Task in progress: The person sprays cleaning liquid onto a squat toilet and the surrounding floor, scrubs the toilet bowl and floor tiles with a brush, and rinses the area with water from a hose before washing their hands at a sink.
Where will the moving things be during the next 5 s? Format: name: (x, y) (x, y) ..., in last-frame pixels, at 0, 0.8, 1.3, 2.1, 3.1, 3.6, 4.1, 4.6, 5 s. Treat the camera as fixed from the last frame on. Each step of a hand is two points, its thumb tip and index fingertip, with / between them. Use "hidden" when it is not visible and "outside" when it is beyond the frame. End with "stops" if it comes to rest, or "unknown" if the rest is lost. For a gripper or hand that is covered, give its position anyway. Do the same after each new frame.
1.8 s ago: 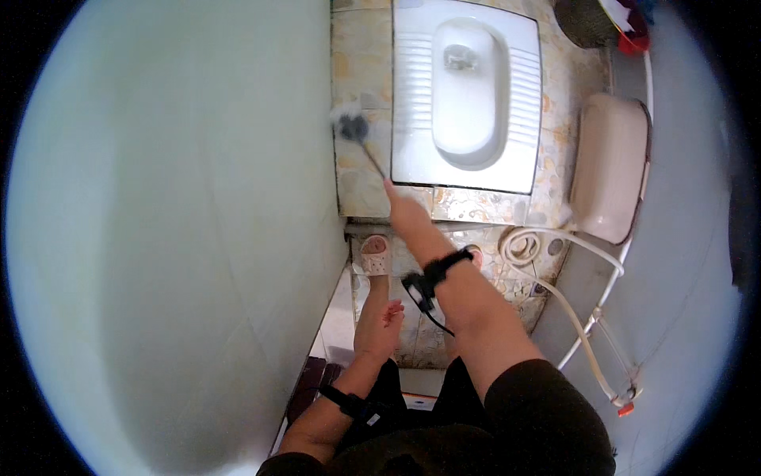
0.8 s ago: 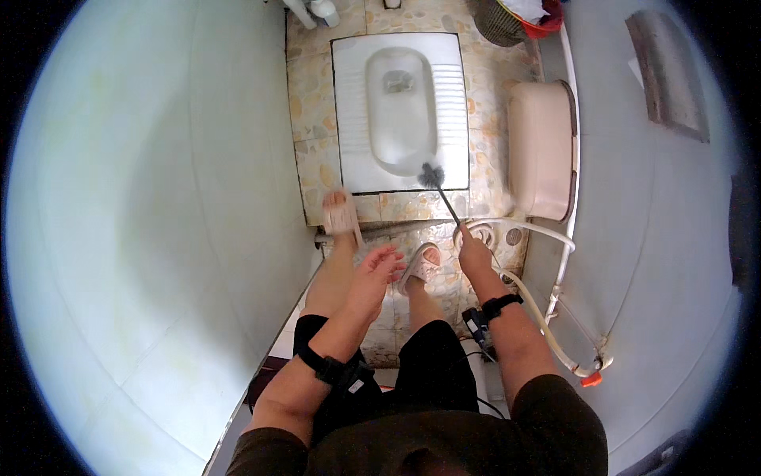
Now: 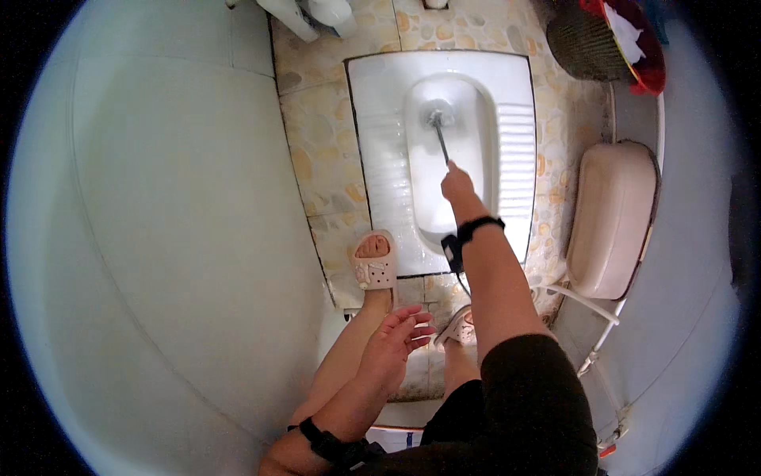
dark toilet brush: (444, 145) (430, 136) (470, 119) (421, 166) (490, 121) (502, 207) (484, 266) (438, 268) (420, 178)
left hand: (411, 320)/(418, 312) (430, 312)/(438, 305) (445, 309)/(451, 302) (447, 315)/(454, 308) (434, 309)/(441, 304) (432, 315)/(440, 308) (438, 320)/(445, 314) (440, 322)/(447, 317) (429, 320)/(434, 313)
right hand: (450, 167)/(450, 164) (437, 166)/(431, 167) (485, 149)/(482, 152) (445, 193)/(443, 183) (528, 159)/(518, 140) (540, 248)/(528, 226) (495, 300)/(488, 278) (455, 308)/(455, 287) (440, 239)/(439, 213)

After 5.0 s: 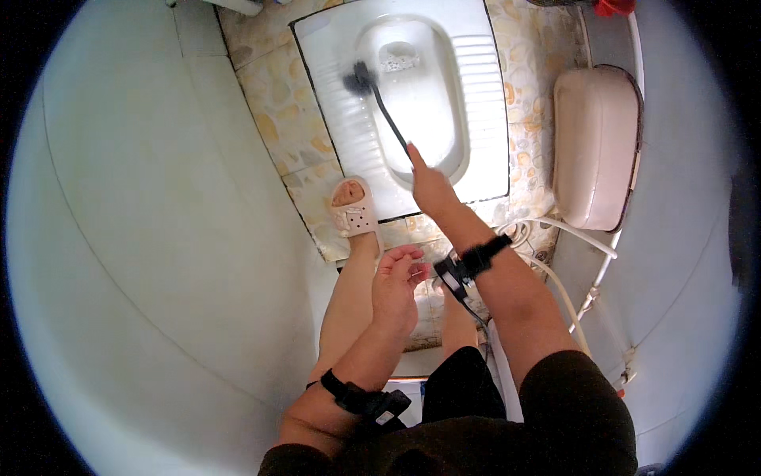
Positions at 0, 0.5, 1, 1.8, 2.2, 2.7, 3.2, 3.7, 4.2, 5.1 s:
dark toilet brush: (389, 118) (355, 106) (393, 155) (508, 59) (512, 217) (519, 231) (428, 257) (411, 270) (521, 164) (477, 130)
left hand: (409, 257)/(414, 250) (410, 255)/(414, 250) (409, 260)/(413, 252) (426, 264)/(430, 257) (439, 267)/(443, 260) (385, 341)/(387, 330) (375, 339)/(377, 334) (380, 330)/(382, 324) (408, 331)/(410, 327) (406, 327)/(410, 323)
right hand: (417, 176)/(414, 150) (414, 159)/(395, 128) (446, 208)/(431, 175) (528, 122)/(530, 96) (527, 268)/(527, 243) (528, 273)/(532, 249) (457, 302)/(454, 281) (443, 299)/(447, 281) (538, 208)/(540, 185) (498, 154)/(509, 143)

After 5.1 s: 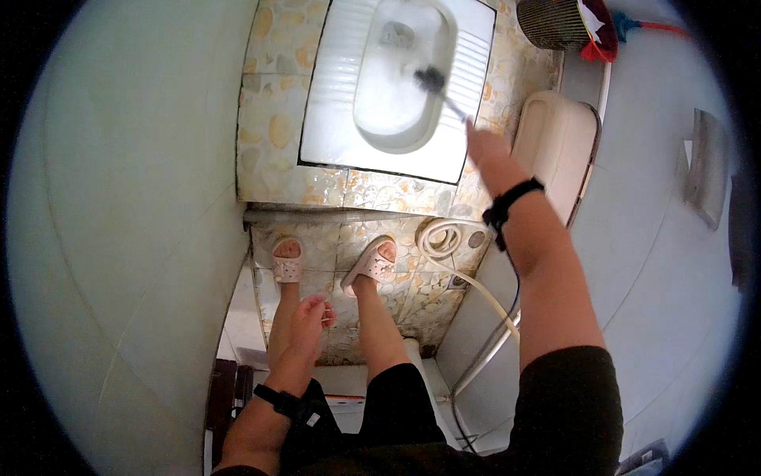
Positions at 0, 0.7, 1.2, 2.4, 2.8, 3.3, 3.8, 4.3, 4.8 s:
dark toilet brush: (452, 105) (387, 175) (377, 128) (391, 238) (408, 245) (322, 228) (328, 225) (332, 235) (378, 265)
left hand: (319, 305)/(322, 302) (311, 314)/(314, 307) (313, 307)/(318, 303) (307, 327)/(311, 321) (300, 337)/(304, 333) (289, 333)/(292, 327) (292, 330)/(296, 325) (295, 342)/(298, 335) (309, 347)/(310, 340)
right hand: (468, 128)/(476, 128) (403, 209)/(400, 196) (390, 169)/(391, 155) (419, 267)/(413, 252) (435, 278)/(431, 266) (351, 251)/(351, 241) (357, 249)/(355, 241) (364, 263)/(361, 252) (397, 297)/(397, 293)

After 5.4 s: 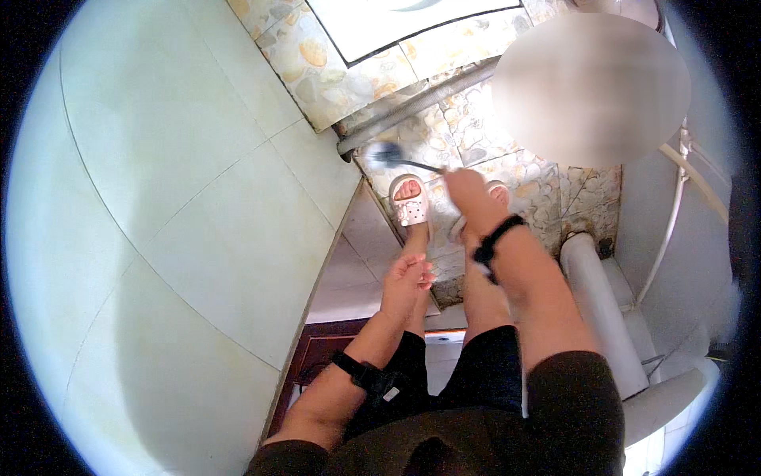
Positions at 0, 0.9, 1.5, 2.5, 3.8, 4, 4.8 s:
dark toilet brush: (419, 165) (559, 180) (537, 220) (508, 260) (519, 263) (538, 256) (506, 282)
left hand: (419, 264)/(421, 258) (402, 273)/(405, 267) (415, 250)/(417, 244) (439, 249)/(441, 243) (466, 241)/(468, 234) (493, 250)/(489, 237) (553, 204)/(555, 175)
right hand: (454, 181)/(452, 174) (555, 212)/(554, 218) (525, 248)/(536, 235) (493, 288)/(505, 274) (509, 283)/(508, 279) (526, 281)/(524, 275) (478, 304)/(477, 300)

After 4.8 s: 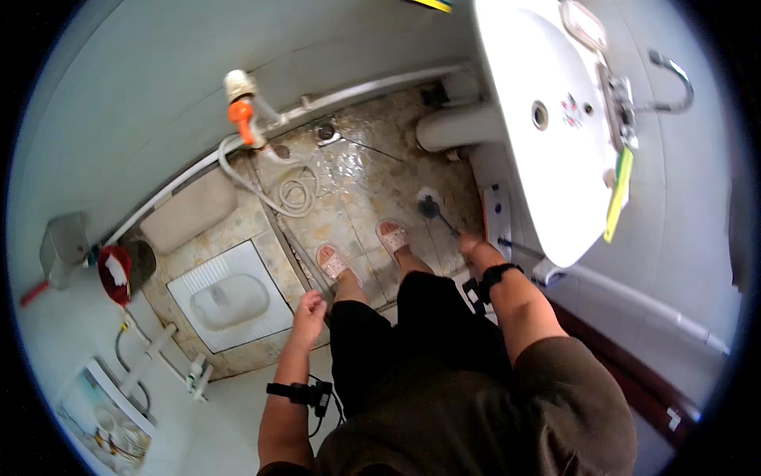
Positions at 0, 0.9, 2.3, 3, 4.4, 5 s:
dark toilet brush: (446, 221) (438, 222) (441, 231) (429, 281) (427, 277) (417, 258)
orange tap handle: (243, 118) (243, 118) hidden hidden (254, 130) (247, 106)
left hand: (324, 303)/(317, 291) (291, 291)/(287, 279) (316, 239)/(321, 219) (311, 243)/(319, 224) (219, 132)/(240, 112) (185, 171)/(180, 161)
right hand: (459, 249)/(457, 248) (453, 241)/(448, 238) (430, 243)/(440, 238) (408, 300)/(417, 295) (423, 296)/(425, 289) (429, 294)/(431, 286)

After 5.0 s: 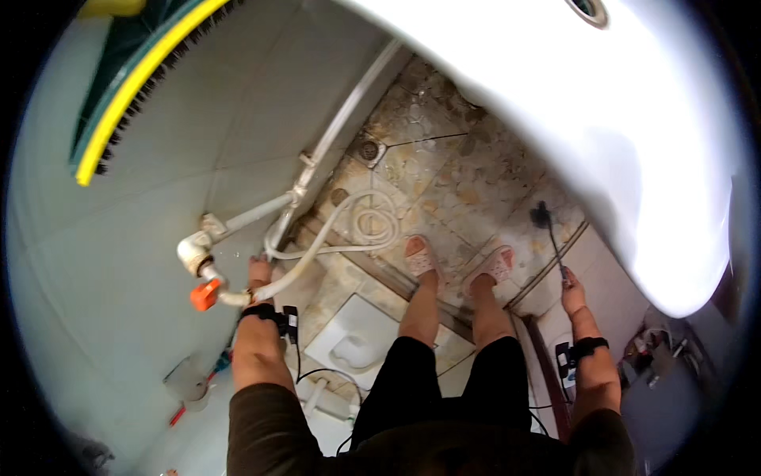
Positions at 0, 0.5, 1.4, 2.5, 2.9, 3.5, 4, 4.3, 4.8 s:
dark toilet brush: (554, 245) (488, 220) (529, 255) (566, 283) (554, 302) (542, 306) (609, 237) (583, 209) (556, 197)
white coiled hose: (371, 225) (391, 219) (387, 229) (442, 207) (456, 238) (484, 237) (494, 229) (501, 251) (501, 242)
left hand: (278, 259)/(270, 252) (294, 243)/(284, 247) (404, 304)/(409, 305) (528, 267)/(521, 262) (520, 298)/(512, 290) (535, 298)/(527, 294) (570, 264)/(561, 266) (571, 238)/(561, 239) (532, 245)/(523, 250)
right hand: (576, 286)/(576, 275) (511, 251)/(505, 232) (542, 285)/(541, 274) (567, 315)/(571, 305) (549, 328)/(553, 319) (522, 331)/(531, 320) (597, 253)/(601, 246) (573, 240)/(579, 227) (543, 234)/(546, 218)

